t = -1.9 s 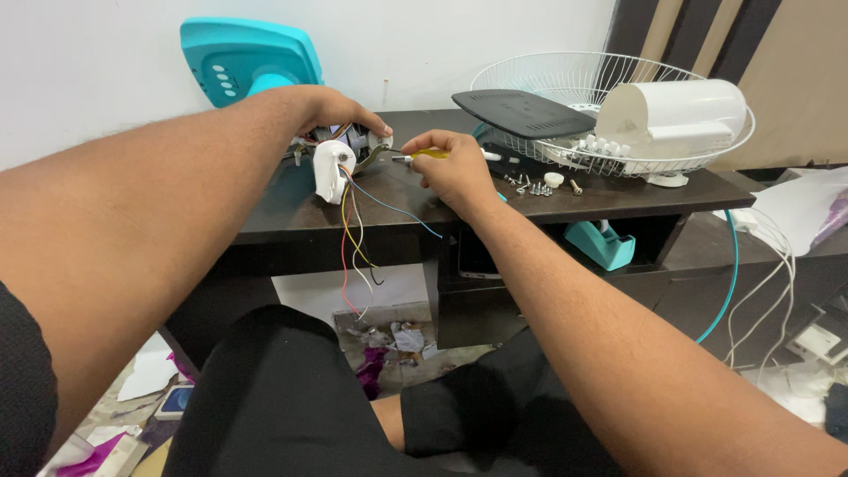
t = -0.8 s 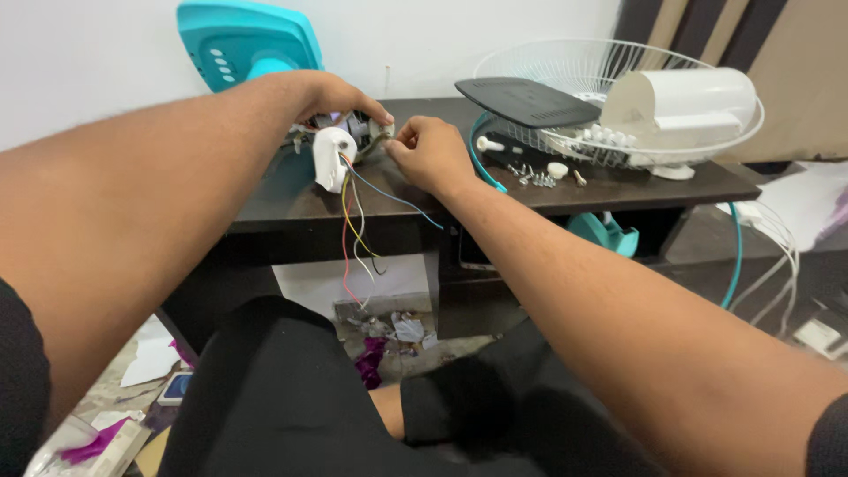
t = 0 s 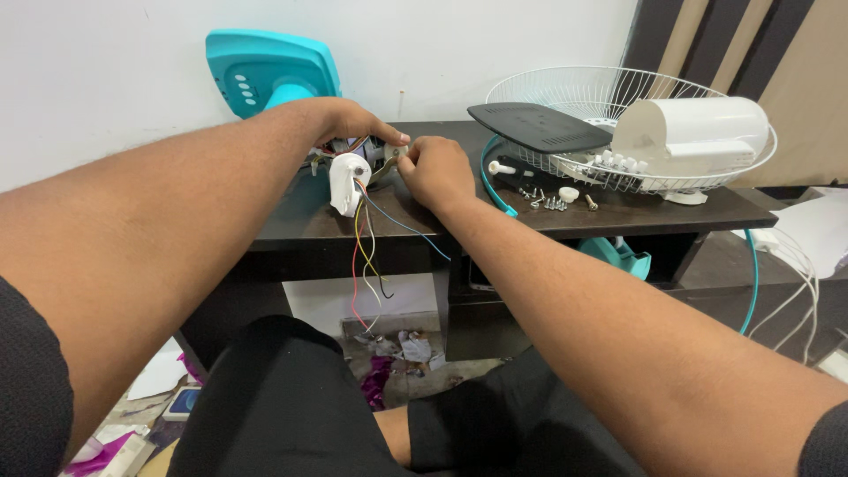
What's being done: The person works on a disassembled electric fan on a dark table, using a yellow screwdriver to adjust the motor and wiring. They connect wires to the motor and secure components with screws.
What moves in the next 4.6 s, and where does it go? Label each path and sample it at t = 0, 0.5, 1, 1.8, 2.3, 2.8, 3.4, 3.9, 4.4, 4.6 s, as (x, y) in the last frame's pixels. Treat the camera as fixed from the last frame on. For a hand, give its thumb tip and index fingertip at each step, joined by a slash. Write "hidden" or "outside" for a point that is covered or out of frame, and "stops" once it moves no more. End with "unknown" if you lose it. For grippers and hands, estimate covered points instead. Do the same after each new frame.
right hand: (401, 161)/(410, 163) (403, 166)/(412, 165) (408, 158)/(418, 161) (407, 151)/(410, 148) (398, 149)/(417, 150) (485, 131)/(491, 131) (580, 191)/(581, 189) (568, 212)/(574, 211) stops

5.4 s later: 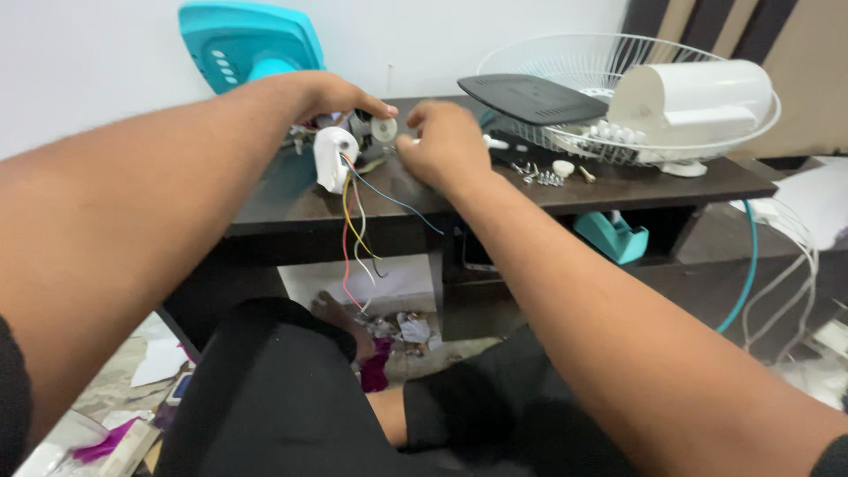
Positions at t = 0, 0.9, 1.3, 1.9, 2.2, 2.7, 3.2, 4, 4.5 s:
yellow screwdriver: hidden (432, 120) (427, 127) (423, 131) (419, 128) (418, 131) (416, 130) (425, 135) (425, 131)
right hand: (407, 145)/(421, 135) (421, 120)/(427, 121) (414, 128)/(420, 133) (411, 131)/(419, 129) (410, 116)/(412, 138) (404, 131)/(406, 119) (403, 126)/(401, 113) (414, 130)/(415, 129) (412, 128)/(414, 128)

